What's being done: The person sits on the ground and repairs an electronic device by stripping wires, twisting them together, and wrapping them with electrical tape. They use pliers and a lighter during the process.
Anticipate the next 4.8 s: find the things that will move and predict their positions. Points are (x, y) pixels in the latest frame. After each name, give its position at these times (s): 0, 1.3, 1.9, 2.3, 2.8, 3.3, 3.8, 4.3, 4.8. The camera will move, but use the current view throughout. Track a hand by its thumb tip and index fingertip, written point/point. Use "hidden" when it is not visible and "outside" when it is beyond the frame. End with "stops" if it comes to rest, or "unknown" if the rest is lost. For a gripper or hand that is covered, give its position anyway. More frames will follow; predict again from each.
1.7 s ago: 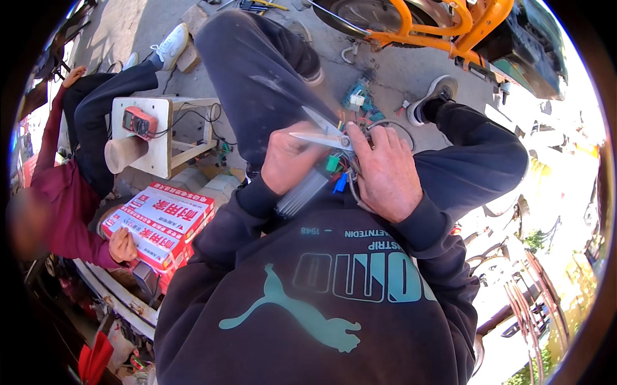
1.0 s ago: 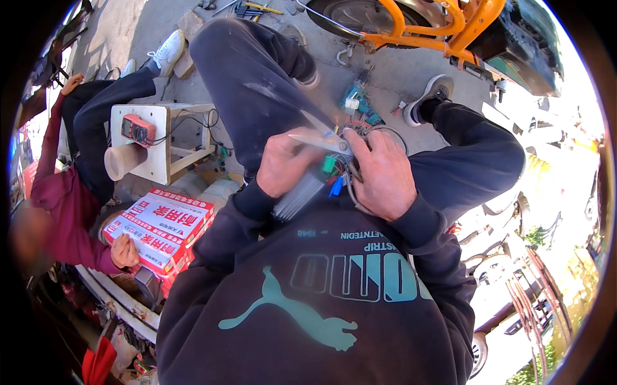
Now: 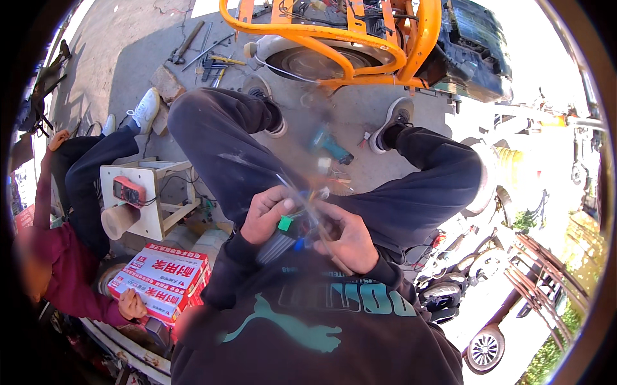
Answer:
metal scissors: (313, 212) (366, 112) stops
silver controller box with colored wires: (280, 244) (286, 245) (298, 235) (302, 234) (300, 236) (304, 236) (304, 239) (304, 236) (292, 242)
left hand: (290, 202)/(301, 203) (297, 201)/(303, 200) (307, 217)/(312, 210) (302, 215)/(310, 207) (302, 211)/(312, 202) (305, 213)/(314, 205) (307, 217)/(315, 210) (305, 211)/(303, 208) (308, 208)/(312, 195)
right hand: (315, 243)/(311, 202) (316, 206)/(308, 193) (316, 214)/(322, 221) (330, 216)/(329, 208) (328, 210)/(325, 198) (326, 218)/(333, 217) (333, 224)/(329, 212) (337, 211)/(326, 194) (330, 213)/(323, 200)

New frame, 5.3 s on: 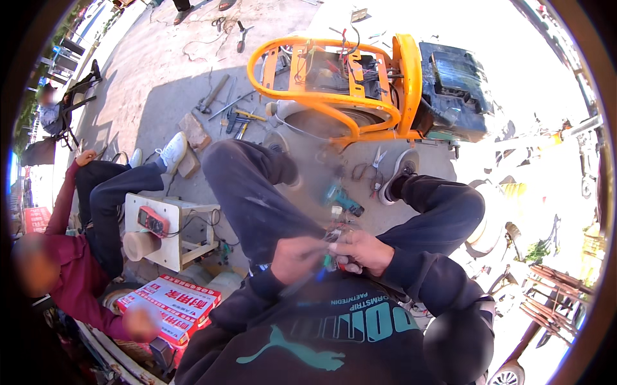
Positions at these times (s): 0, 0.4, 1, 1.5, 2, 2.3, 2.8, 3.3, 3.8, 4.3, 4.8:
left hand: (320, 250)/(325, 245) (323, 248)/(327, 241) (318, 246)/(327, 240) (318, 245)/(326, 240) (320, 248)/(322, 242) (318, 239)/(317, 235) (327, 249)/(328, 245) stops
right hand: (330, 249)/(331, 255) (349, 252)/(341, 241) (349, 249)/(336, 232) (344, 249)/(344, 233) (345, 233)/(345, 229) (340, 238)/(333, 228) (344, 249)/(339, 235) (345, 258)/(345, 247) (340, 243)/(342, 255) (352, 250)/(348, 239) (339, 250)/(337, 249)

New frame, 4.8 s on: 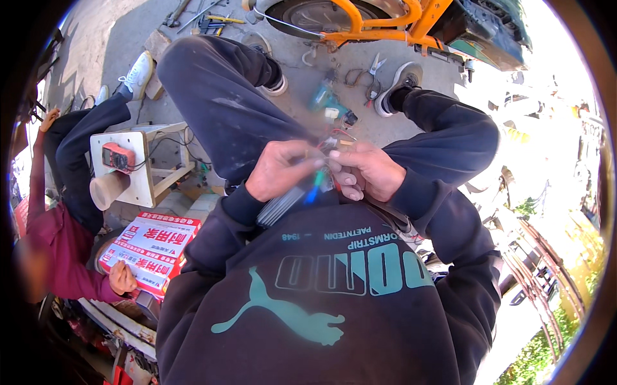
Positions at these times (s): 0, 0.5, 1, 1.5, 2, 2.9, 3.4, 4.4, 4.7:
silver controller box with colored wires: (283, 204) (284, 205) (286, 203) (285, 204) (105, 35) (216, 2) outside outside outside
left hand: (319, 163)/(321, 162) (320, 165)/(321, 161) (325, 160)/(327, 154) (303, 149)/(309, 153) unknown
right hand: (334, 165)/(331, 164) (349, 171)/(339, 156) (352, 162)/(337, 147) (352, 127)/(343, 132) (258, 136)/(272, 78) (237, 65)/(218, 61) outside (328, 55)/(320, 54) (345, 107)/(344, 111)

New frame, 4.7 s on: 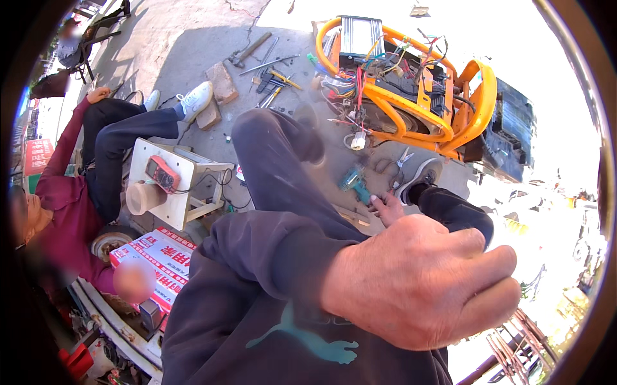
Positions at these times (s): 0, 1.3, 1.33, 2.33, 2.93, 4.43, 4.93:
left hand: (466, 295)/(470, 285) (322, 95)/(335, 89) (323, 95)/(337, 89) (338, 108)/(325, 75) (375, 228)/(374, 205) (277, 1)/(286, 16) (304, 9)/(309, 28)
right hand: (371, 197)/(369, 198) (340, 165)/(338, 151) (340, 167)/(339, 152) (345, 207)/(345, 192) (460, 172)/(456, 169) (477, 200)/(477, 198) (471, 212)/(471, 211)

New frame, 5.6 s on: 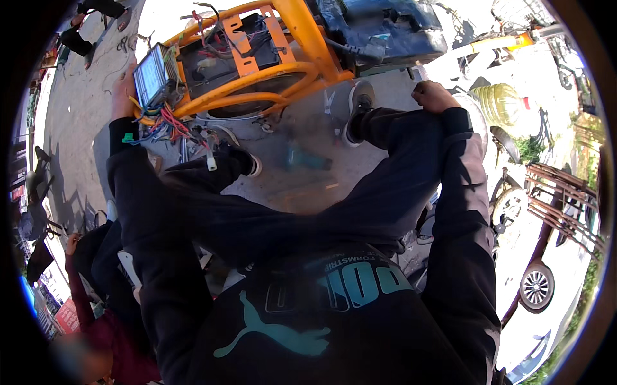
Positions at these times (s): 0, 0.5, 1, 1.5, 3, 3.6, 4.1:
left hand: (128, 66)/(137, 73) (125, 68)/(132, 87) (133, 96)/(147, 112) (146, 105)/(160, 120) (274, 8)/(255, 4) (276, 14)/(247, 9) (289, 28)/(255, 15)
right hand: (409, 91)/(412, 91) (484, 13)/(479, 14) outside outside outside (309, 4)/outside outside

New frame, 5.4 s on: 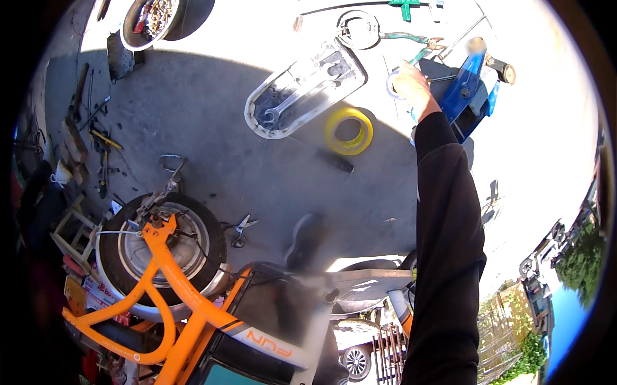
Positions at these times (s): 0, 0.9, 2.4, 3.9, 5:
blue electrical tape roll: (398, 85) (413, 160) hidden hidden outside
left hand: outside/(155, 379) (174, 380)/(161, 374) outside (95, 335)/(102, 331) unknown
right hand: (398, 76)/(401, 67) (418, 162)/(424, 154) (213, 323)/(213, 315) (200, 248)/(209, 242) outside

